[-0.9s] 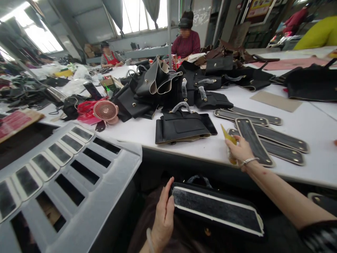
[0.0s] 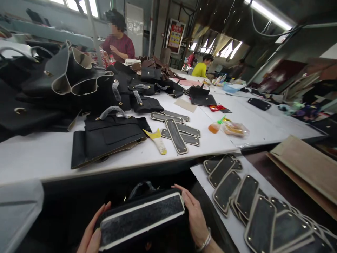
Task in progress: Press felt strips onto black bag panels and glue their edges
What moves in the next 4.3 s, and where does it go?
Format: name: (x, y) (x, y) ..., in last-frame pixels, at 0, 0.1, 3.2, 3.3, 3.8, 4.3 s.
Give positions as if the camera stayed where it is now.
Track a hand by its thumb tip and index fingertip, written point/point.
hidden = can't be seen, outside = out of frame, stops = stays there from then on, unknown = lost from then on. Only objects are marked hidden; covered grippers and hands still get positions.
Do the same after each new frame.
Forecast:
black handbag with white-edged base: (142, 220) (140, 217) (142, 208) stops
black base panel with corner studs: hidden hidden outside outside (147, 245) (147, 218)
right hand: (183, 191)/(174, 186) (182, 192)/(174, 185) (245, 240)/(224, 221) (221, 251)/(206, 239) (193, 206)/(191, 215) (182, 195)/(187, 207)

